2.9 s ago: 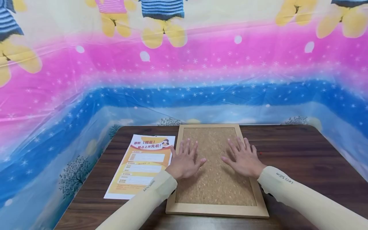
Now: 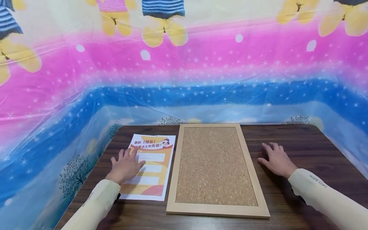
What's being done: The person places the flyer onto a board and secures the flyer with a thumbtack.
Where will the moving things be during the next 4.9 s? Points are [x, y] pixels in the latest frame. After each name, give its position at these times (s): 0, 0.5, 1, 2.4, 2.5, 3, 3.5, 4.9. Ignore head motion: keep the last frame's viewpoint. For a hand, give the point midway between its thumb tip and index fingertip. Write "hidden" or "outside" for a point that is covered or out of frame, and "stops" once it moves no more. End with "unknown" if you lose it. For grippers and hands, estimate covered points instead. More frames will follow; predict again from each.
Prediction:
orange and white printed flyer: [144, 165] [144, 165] [144, 165] [144, 164] [144, 163] [143, 158] [141, 149] [174, 138]
small thumbtack: hidden hidden [259, 152] [260, 151] [260, 152] [262, 149] [262, 147] [261, 142]
left hand: [140, 152] [130, 152] [121, 160] [119, 169] [118, 167] [115, 160] [114, 153] [147, 141]
right hand: [254, 150] [254, 149] [255, 150] [255, 151] [255, 150] [257, 148] [256, 145] [255, 141]

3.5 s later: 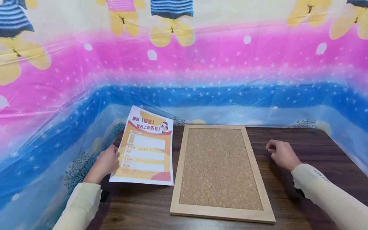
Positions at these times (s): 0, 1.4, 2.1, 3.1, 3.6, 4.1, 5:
orange and white printed flyer: [145, 148] [179, 139] [194, 145] [213, 156] [216, 161] stops
small thumbtack: [267, 149] [266, 145] [266, 146] [262, 146] [257, 144] [246, 138] [228, 132]
left hand: [119, 152] [151, 141] [166, 146] [184, 154] [188, 159] [190, 160] [191, 161]
right hand: [262, 148] [261, 144] [261, 145] [256, 144] [251, 143] [241, 138] [224, 131]

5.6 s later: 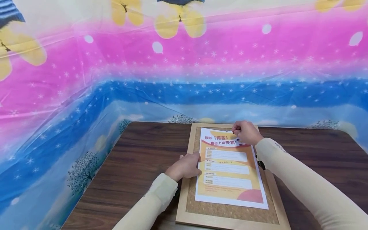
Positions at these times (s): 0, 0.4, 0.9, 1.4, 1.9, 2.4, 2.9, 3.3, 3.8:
small thumbtack: [232, 132] [226, 131] [225, 130] [223, 131] [223, 130] [223, 131] [223, 131] hidden hidden
right hand: [228, 132] [221, 130] [220, 129] stops

